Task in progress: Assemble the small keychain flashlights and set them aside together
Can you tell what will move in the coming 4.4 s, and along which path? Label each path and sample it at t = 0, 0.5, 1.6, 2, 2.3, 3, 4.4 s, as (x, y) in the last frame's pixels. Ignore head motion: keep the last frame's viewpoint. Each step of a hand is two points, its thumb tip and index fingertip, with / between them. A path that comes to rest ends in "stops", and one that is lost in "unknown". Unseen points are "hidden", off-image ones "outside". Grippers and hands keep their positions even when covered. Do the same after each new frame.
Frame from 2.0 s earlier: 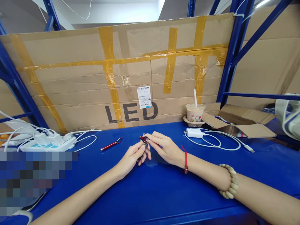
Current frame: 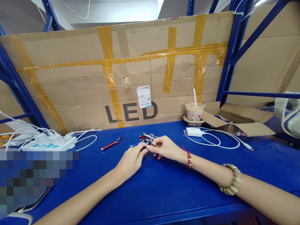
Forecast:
black keychain flashlight: (153, 145) hidden (148, 153) (149, 148) (150, 147) (151, 147) (140, 139)
left hand: (147, 149)/(149, 152) (146, 148)/(151, 147) (147, 155)/(142, 143) (138, 138)/(136, 138) (137, 137)/(138, 142) (150, 148)/(148, 158) (145, 140)/(145, 140)
right hand: (144, 147)/(151, 152) (145, 147)/(139, 137) (141, 159)/(143, 162) (144, 151)/(147, 158) (144, 150)/(157, 153) (150, 135)/(143, 140) (159, 160)/(154, 155)

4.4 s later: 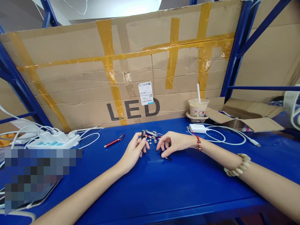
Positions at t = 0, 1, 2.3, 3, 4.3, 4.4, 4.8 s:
black keychain flashlight: (143, 136) (143, 134) (141, 135) (145, 139) (148, 142) (148, 142) (146, 140)
black carabiner clip with key ring: (167, 158) (159, 144) (154, 149) (156, 138) (157, 147) (157, 147) (155, 143)
left hand: (148, 137)/(148, 137) (148, 136)/(147, 137) (147, 135)/(146, 139) (150, 140)/(150, 145) (149, 144)/(155, 137) (149, 143)/(154, 137) (150, 140)/(152, 135)
right hand: (163, 157)/(157, 151) (156, 146)/(154, 142) (158, 155)/(155, 150) (155, 133)/(154, 134) (153, 138)/(159, 146) (152, 137)/(159, 146) (153, 135)/(152, 135)

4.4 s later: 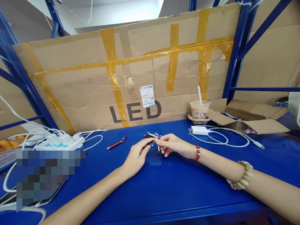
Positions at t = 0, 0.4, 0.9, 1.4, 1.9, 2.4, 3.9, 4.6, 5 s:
black keychain flashlight: (150, 144) (147, 142) (149, 148) (146, 147) (148, 145) hidden (150, 146) (156, 148) (150, 155)
black carabiner clip with key ring: (158, 149) (156, 145) (157, 149) (155, 148) (155, 147) (153, 156) hidden hidden hidden
left hand: (151, 145)/(156, 139) (152, 142)/(154, 137) (156, 148)/(156, 149) (153, 146)/(155, 144) (153, 144)/(155, 142) (153, 148)/(151, 143) (150, 139)/(149, 145) (159, 152)/(157, 148) (151, 142)/(151, 146)
right hand: (153, 139)/(161, 148) (154, 137)/(153, 138) (157, 146)/(158, 145) (154, 144)/(158, 146) (154, 138)/(152, 137) (147, 143)/(145, 147) (148, 141)/(149, 152) (154, 132)/(150, 147) (150, 136)/(148, 142)

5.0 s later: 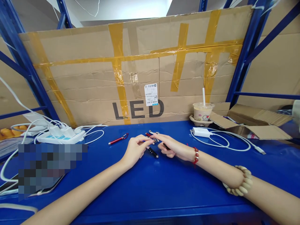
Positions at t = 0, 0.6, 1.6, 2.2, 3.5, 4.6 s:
black keychain flashlight: (152, 152) (148, 141) (139, 136) (133, 133) (146, 139) (139, 138)
black carabiner clip with key ring: hidden (161, 144) (151, 136) (170, 175) (155, 151) (153, 136)
left hand: (154, 140)/(154, 143) (151, 139)/(150, 133) (145, 133)/(146, 131) (139, 130)/(140, 129) (152, 136)/(150, 144) (151, 136)/(141, 138)
right hand: (153, 133)/(150, 139) (162, 148)/(154, 140) (155, 139)/(164, 140) (162, 164)/(156, 156) (157, 147)/(155, 145) (156, 137)/(152, 136)

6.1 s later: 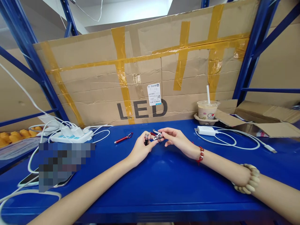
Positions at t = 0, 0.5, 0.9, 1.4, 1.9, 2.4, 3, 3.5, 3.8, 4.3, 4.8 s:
black keychain flashlight: (147, 139) (145, 138) (146, 138) (148, 138) (148, 140) (146, 139) (147, 138) (149, 139) (149, 146) (150, 141) (150, 146)
black carabiner clip with key ring: (158, 137) (156, 142) (155, 141) (157, 140) (157, 142) (158, 139) (158, 142) (162, 141) (159, 141) (164, 142) (166, 146)
left hand: (158, 140)/(150, 140) (155, 135)/(149, 140) (156, 135)/(150, 139) (157, 136)/(152, 140) (159, 139)/(154, 140) (157, 136)/(150, 140) (156, 134)/(152, 140) (158, 136)/(153, 141) (153, 132)/(154, 140) (157, 138)/(159, 140) (159, 143)/(158, 146)
right hand: (161, 133)/(157, 131) (157, 141)/(153, 138) (158, 144)/(154, 141) (160, 145)/(151, 134) (159, 138)/(153, 134) (160, 138)/(159, 134) (156, 146)/(152, 141) (156, 143)/(154, 141) (158, 139)/(161, 137) (160, 137)/(160, 138) (160, 142)/(162, 142)

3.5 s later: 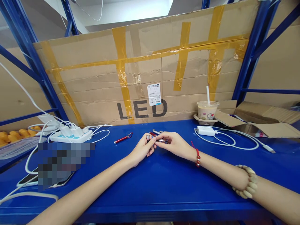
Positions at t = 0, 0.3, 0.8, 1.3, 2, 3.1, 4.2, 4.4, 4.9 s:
black keychain flashlight: (149, 139) (149, 146) (150, 141) (150, 145) (151, 145) (150, 147) (151, 142) (152, 143) (152, 149)
black carabiner clip with key ring: (162, 141) (159, 141) (164, 142) (166, 146) (159, 147) (160, 148) (160, 143) (161, 145) (162, 154)
left hand: (158, 136)/(153, 141) (153, 132)/(154, 140) (157, 138)/(159, 140) (159, 142)/(158, 146) (159, 145)/(162, 140) (160, 145)/(157, 148) (158, 138)/(159, 140) (160, 140)/(160, 142) (163, 147)/(162, 148)
right hand: (156, 143)/(154, 141) (158, 138)/(161, 137) (160, 137)/(160, 138) (160, 142)/(161, 142) (158, 140)/(162, 145) (161, 144)/(166, 147) (159, 136)/(157, 135) (159, 139)/(159, 139) (160, 148)/(164, 150)

